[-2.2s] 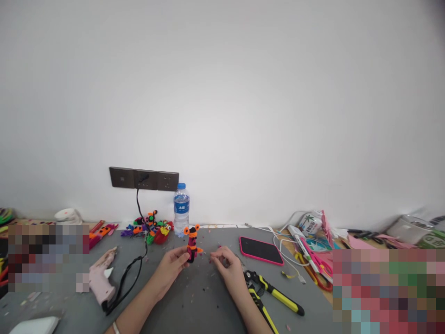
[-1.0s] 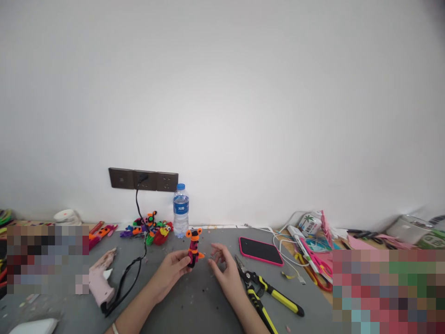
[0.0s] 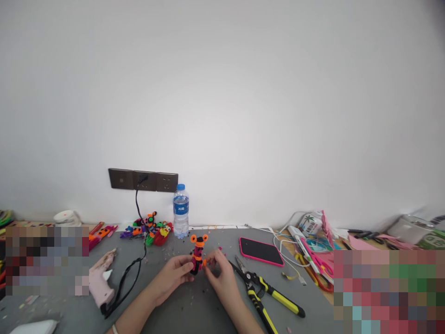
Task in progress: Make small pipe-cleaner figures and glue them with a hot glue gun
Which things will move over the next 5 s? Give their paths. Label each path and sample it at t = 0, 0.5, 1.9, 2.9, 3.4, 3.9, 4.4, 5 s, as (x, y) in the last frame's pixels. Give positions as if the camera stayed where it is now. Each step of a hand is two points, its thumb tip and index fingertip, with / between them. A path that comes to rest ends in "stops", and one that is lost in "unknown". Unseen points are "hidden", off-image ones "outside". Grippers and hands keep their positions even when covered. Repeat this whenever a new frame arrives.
orange, magenta and black pipe-cleaner figure: (198, 252) (195, 248) (196, 254) (197, 256) (186, 243) (176, 236) (171, 235) (187, 221)
left hand: (195, 262)/(199, 262) (193, 256)/(197, 260) (197, 266)/(199, 257) (198, 269)/(202, 264) (190, 254)/(192, 247) (183, 246)/(183, 242) (176, 245)/(174, 240) (188, 226)/(186, 219)
right hand: (208, 266)/(206, 266) (209, 260)/(209, 263) (207, 264)/(205, 264) (208, 265)/(203, 269) (209, 260)/(210, 260) (217, 245)/(209, 246) (203, 226)/(198, 239) (209, 222)/(201, 230)

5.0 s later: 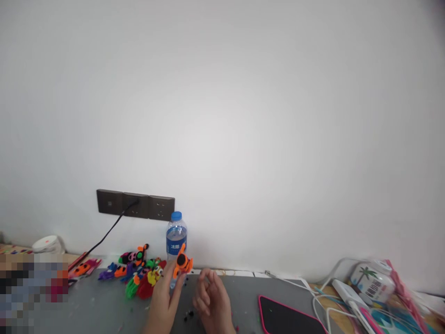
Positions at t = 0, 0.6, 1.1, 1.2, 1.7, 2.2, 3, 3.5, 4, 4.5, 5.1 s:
orange, magenta and black pipe-cleaner figure: (183, 263) (180, 265) (182, 269) (182, 270) (187, 276) (189, 277) (189, 277) (189, 275) (189, 275) (186, 269) (188, 268)
left hand: (183, 272)/(182, 258) (179, 280)/(180, 269) (182, 282)/(185, 271) (183, 282)/(186, 272) (186, 285)/(190, 270) (187, 286)/(191, 272) (190, 287)/(194, 275) (192, 287)/(196, 280) (192, 287)/(196, 279) (189, 281)/(191, 272) (189, 280)/(191, 271)
right hand: (211, 269)/(200, 280) (197, 267)/(193, 280) (199, 277)/(197, 287) (200, 277)/(198, 287) (198, 278)/(197, 289) (199, 277)/(198, 288) (201, 277)/(202, 292) (201, 276)/(203, 292) (201, 276)/(204, 294) (204, 274)/(200, 284) (204, 273)/(203, 284)

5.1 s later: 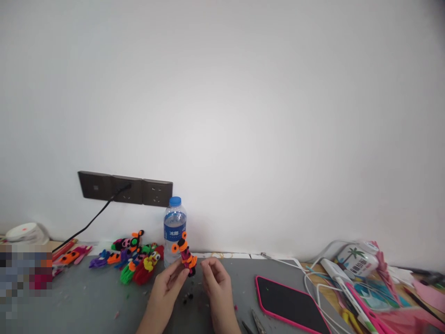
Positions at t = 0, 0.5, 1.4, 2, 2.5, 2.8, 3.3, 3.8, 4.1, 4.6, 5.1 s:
right hand: (205, 260)/(203, 270) (201, 267)/(199, 267) (197, 269)/(195, 274) (198, 270)/(196, 275) stops

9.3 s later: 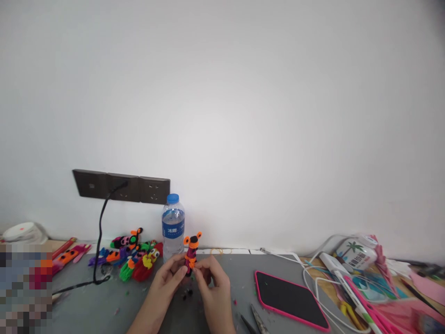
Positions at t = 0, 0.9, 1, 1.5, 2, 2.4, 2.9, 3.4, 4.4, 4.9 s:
orange, magenta and black pipe-cleaner figure: (191, 253) (192, 253) (192, 254) (192, 253) (197, 257) (198, 259) (200, 260) (201, 255) (201, 255) (200, 251)
left hand: (185, 265)/(187, 255) (185, 265)/(186, 255) (185, 264)/(186, 255) (181, 260)/(185, 255) (184, 262)/(190, 261) (187, 263)/(190, 276) (181, 261)/(190, 266) (188, 269)/(187, 259) (189, 273)/(187, 272) (189, 272)/(187, 275)
right hand: (197, 267)/(193, 274) (197, 268)/(193, 275) (197, 267)/(194, 274) (206, 260)/(199, 260) (204, 257)/(200, 270) (206, 257)/(202, 273) (204, 259)/(202, 264) (204, 258)/(202, 263) (198, 263)/(195, 261) (198, 273)/(195, 268)

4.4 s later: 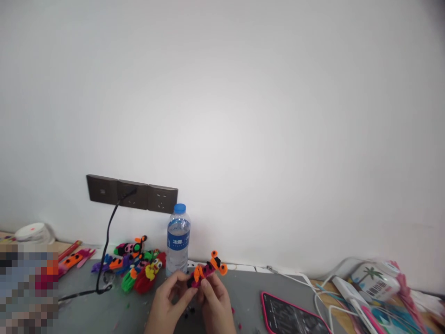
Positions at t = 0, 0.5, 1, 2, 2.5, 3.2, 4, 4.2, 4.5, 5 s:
orange, magenta and black pipe-cleaner figure: (206, 270) (205, 266) outside (200, 314) (196, 285) (192, 286) stops
left hand: (193, 289)/(190, 287) (194, 289)/(190, 291) outside (184, 333)/(182, 333) (184, 303)/(187, 294) (184, 301)/(186, 288) (185, 300)/(186, 294) (185, 301)/(185, 295) (181, 298)/(185, 291) (185, 298)/(185, 299)
right hand: (203, 279)/(199, 276) (203, 292)/(200, 285) outside (207, 316)/(203, 322) (201, 285)/(198, 287) (196, 290)/(192, 293) (193, 291)/(193, 295) (192, 290)/(192, 293) stops

